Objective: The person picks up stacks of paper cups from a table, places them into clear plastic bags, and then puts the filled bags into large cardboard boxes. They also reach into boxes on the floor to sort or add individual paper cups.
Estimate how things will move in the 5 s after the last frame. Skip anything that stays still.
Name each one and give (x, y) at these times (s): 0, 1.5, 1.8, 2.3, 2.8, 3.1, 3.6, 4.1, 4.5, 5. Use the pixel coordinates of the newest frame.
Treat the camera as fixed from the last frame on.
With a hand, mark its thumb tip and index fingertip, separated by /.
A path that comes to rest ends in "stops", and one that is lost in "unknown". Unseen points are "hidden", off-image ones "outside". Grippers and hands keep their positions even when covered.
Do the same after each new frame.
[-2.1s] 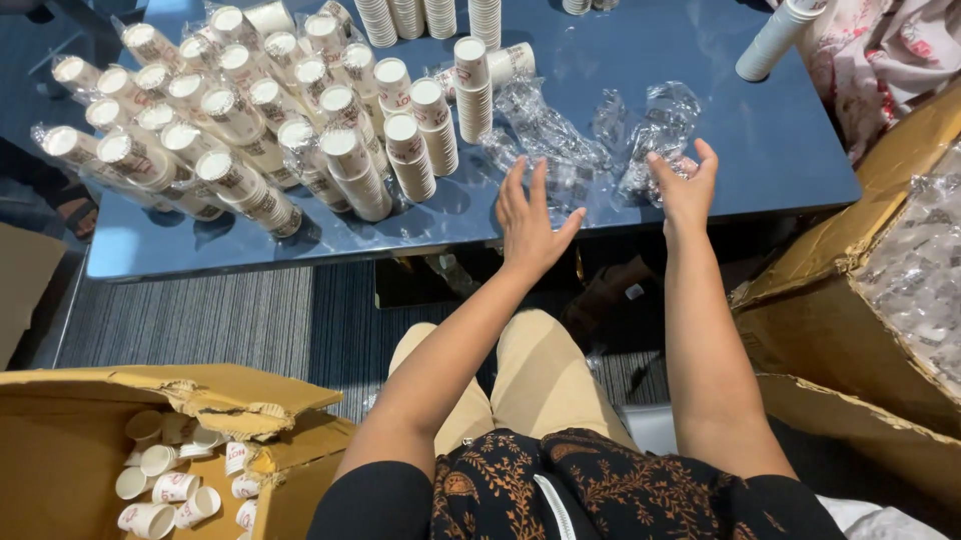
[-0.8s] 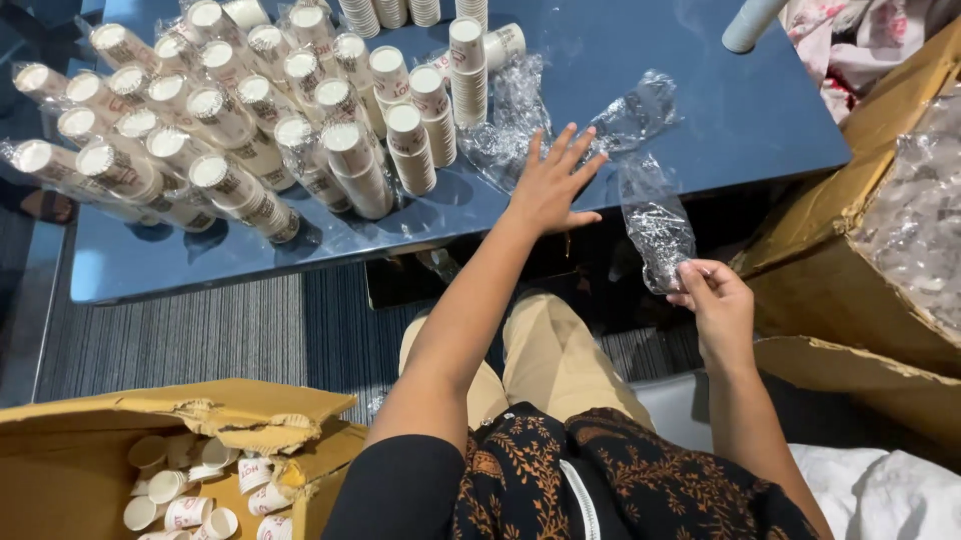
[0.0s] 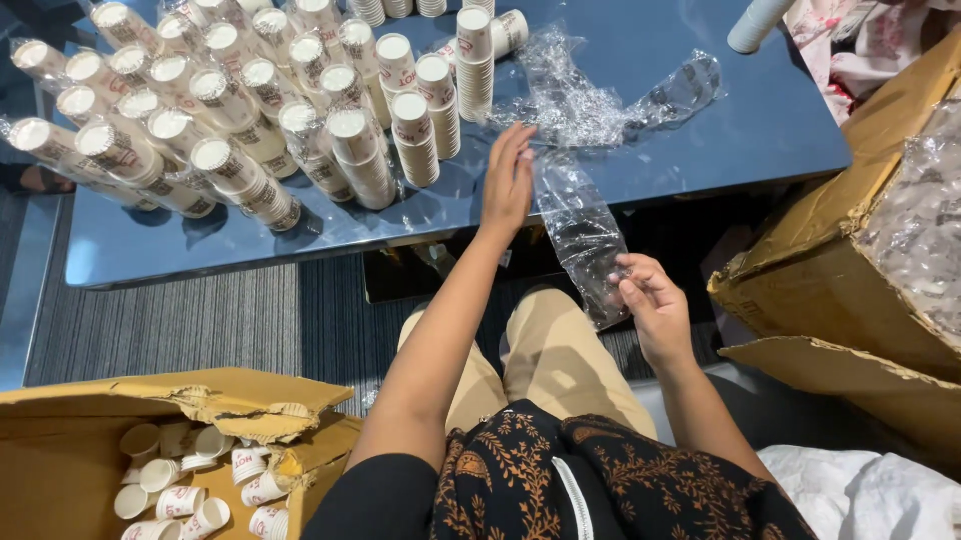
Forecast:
stack of white paper cups: (414, 139) (417, 130) (436, 138) (459, 151) (447, 173) (514, 165) (489, 213) (571, 276) (527, 307) (500, 339)
clear plastic bag: (581, 237) (480, 126) (399, 114) (469, 122) (436, 157) (529, 147) (489, 217) (568, 280) (523, 312) (503, 344)
left hand: (526, 152)/(532, 128) (404, 125)/(398, 120) (405, 136)/(399, 132) (430, 170)/(425, 169) (434, 200)/(427, 197) (443, 197)/(437, 188) (483, 192)/(487, 178) (565, 219)/(568, 214) (550, 313)/(514, 268) (518, 312)/(476, 290)
right hand: (628, 285)/(625, 281) (429, 110)/(424, 92) (460, 100)/(453, 86) (475, 167)/(471, 157) (470, 174)/(466, 163) (474, 171)/(465, 167) (542, 159)/(536, 142) (569, 187)/(568, 179) (530, 230)/(519, 217) (520, 299)/(470, 282)

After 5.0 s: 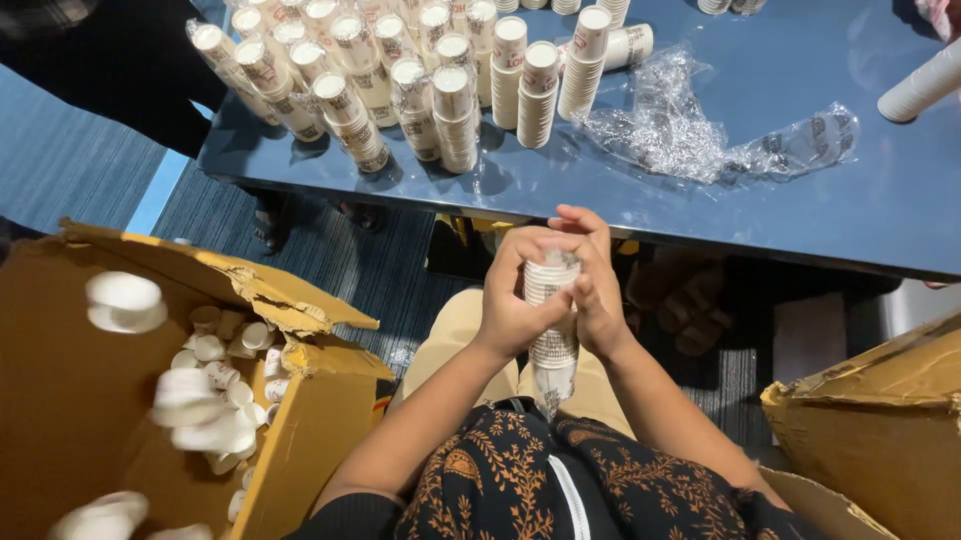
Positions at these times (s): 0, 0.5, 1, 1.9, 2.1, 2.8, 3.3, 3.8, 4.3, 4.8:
stack of white paper cups: (551, 315) (570, 253) (573, 142) (501, 101) stops
stack of white paper cups: (538, 94) (538, 94) (538, 94) (538, 94) (538, 94) (573, 141) (585, 145) (602, 135) stops
clear plastic bag: (551, 324) (572, 249) (576, 139) (501, 101) stops
clear plastic bag: (655, 144) (655, 144) (655, 144) (655, 144) (655, 144) (655, 144) (693, 128) (576, 154) (559, 251) (618, 81)
left hand: (578, 291)/(545, 257) (541, 210)/(535, 214) (510, 192)/(511, 181) (534, 180)/(496, 147) (536, 181)/(504, 144) (586, 176)/(558, 140) (594, 178)/(571, 146) (567, 190)/(580, 183) (594, 189)/(596, 175) (589, 106)/(588, 118)
right hand: (585, 275)/(541, 250) (566, 308)/(585, 245) (538, 168)/(570, 124) (528, 176)/(546, 147) (539, 142)/(583, 92) (585, 179)/(610, 132) (731, 109)/(740, 112) (696, 172)/(691, 162) (639, 183)/(644, 152) (632, 121)/(627, 112)

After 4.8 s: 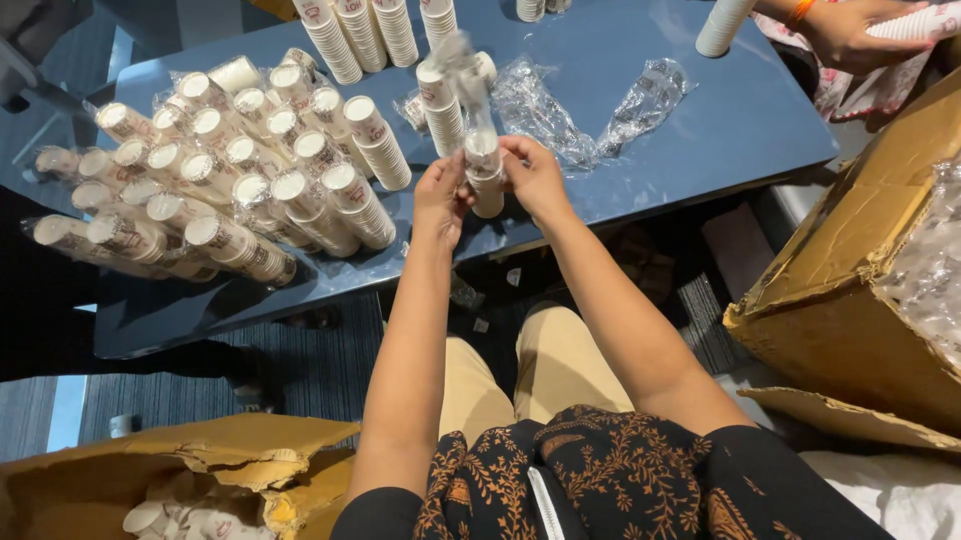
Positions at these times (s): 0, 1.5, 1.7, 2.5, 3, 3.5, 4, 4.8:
stack of white paper cups: (483, 172) (545, 275) (556, 284) (521, 308) (506, 337) (498, 325) (478, 223) (351, 195)
clear plastic bag: (475, 120) (554, 286) (564, 292) (521, 313) (506, 343) (498, 326) (477, 219) (351, 195)
left hand: (456, 151)/(462, 161) (499, 221)/(503, 214) (511, 231)/(515, 225) (508, 266)/(502, 251) (501, 291)/(488, 265) (441, 274)/(459, 280) (432, 274)/(427, 252) (375, 218)/(271, 221)
right hand: (502, 152)/(494, 145) (509, 223)/(508, 210) (507, 228)/(510, 213) (515, 262)/(512, 259) (495, 289)/(492, 270) (471, 357)/(484, 298) (454, 259)/(469, 232) (367, 236)/(381, 196)

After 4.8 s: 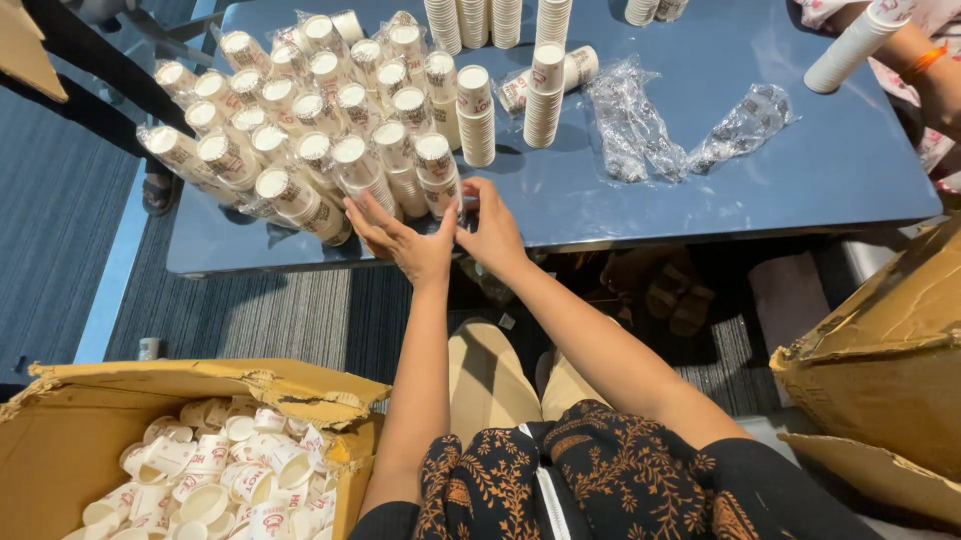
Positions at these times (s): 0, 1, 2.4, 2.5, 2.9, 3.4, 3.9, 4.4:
stack of white paper cups: (544, 94) (544, 94) (544, 94) (562, 88) (562, 96) (569, 145) (600, 268) (623, 389)
clear plastic bag: (628, 123) (573, 211) (696, 95) outside (541, 35) (591, 113) (602, 274) (622, 398)
left hand: (455, 204)/(359, 194) (557, 237)/(556, 216) (565, 131)/(555, 112) (545, 93)/(537, 81) (540, 100)/(535, 88) (542, 160)/(540, 152) (545, 239)/(536, 232) (596, 293)/(593, 291)
right hand: (446, 221)/(467, 182) (651, 262)/(639, 250) (604, 90)/(608, 83) (592, 37)/(596, 21) (581, 53)/(573, 51) (585, 152)/(578, 145) (603, 235)/(601, 231) (612, 289)/(608, 287)

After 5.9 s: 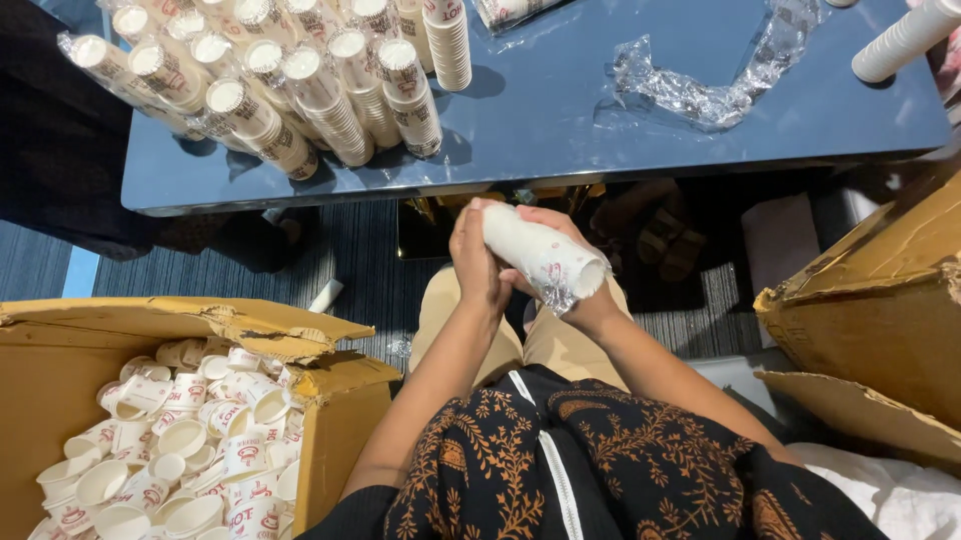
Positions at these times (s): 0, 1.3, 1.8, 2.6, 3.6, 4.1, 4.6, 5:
stack of white paper cups: (542, 253) (422, 86) (410, 74) stops
stack of white paper cups: (447, 40) (447, 40) (447, 40) (447, 40) (447, 40) (447, 40) (450, 37) (473, 58)
clear plastic bag: (547, 258) (422, 86) (410, 74) stops
clear plastic bag: (671, 90) (671, 90) (671, 90) (576, 252) (580, 207) (559, 62) (481, 13) outside
left hand: (473, 204)/(493, 209) (436, 139)/(352, 121) (402, 153)/(314, 153) (558, 226)/(559, 170) (516, 190)/(518, 188) (493, 123)/(467, 82) (451, 61)/(455, 52) (453, 75)/(456, 67)
right hand: (500, 286)/(522, 216) (428, 136)/(445, 86) (473, 119)/(482, 80) (567, 208)/(566, 222) (553, 176)/(534, 172) (477, 36)/(480, 39) outside (470, 14)/(465, 14)

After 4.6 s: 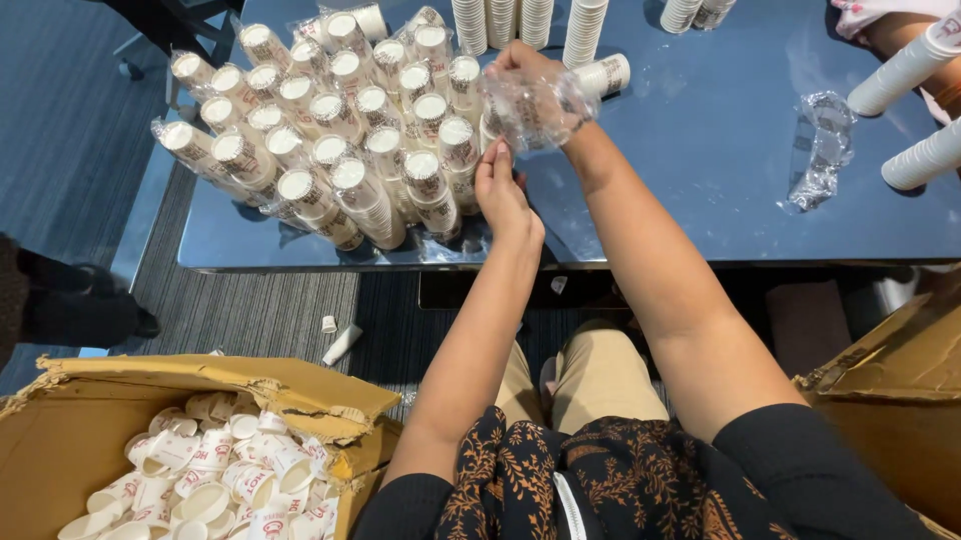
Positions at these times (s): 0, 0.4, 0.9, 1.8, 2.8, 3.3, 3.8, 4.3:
stack of white paper cups: (497, 120) (517, 136) (521, 151) (538, 143) (590, 185) (610, 255) (566, 352) (552, 375)
clear plastic bag: (536, 108) (587, 78) (614, 145) (591, 134) (606, 193) (619, 270) (568, 362) (555, 386)
left hand: (501, 148)/(505, 139) (501, 157)/(503, 149) (518, 176)/(522, 177) (528, 169)/(533, 174) (542, 187)/(532, 193) (556, 205)/(548, 206) (574, 283)/(574, 277) (551, 329)/(549, 320)
right hand: (485, 75)/(494, 79) (523, 105)/(517, 104) (544, 136)/(547, 142) (537, 117)/(523, 109) (581, 138)/(574, 149) (607, 175)/(606, 179) (587, 309)/(587, 309) (557, 352)/(565, 355)

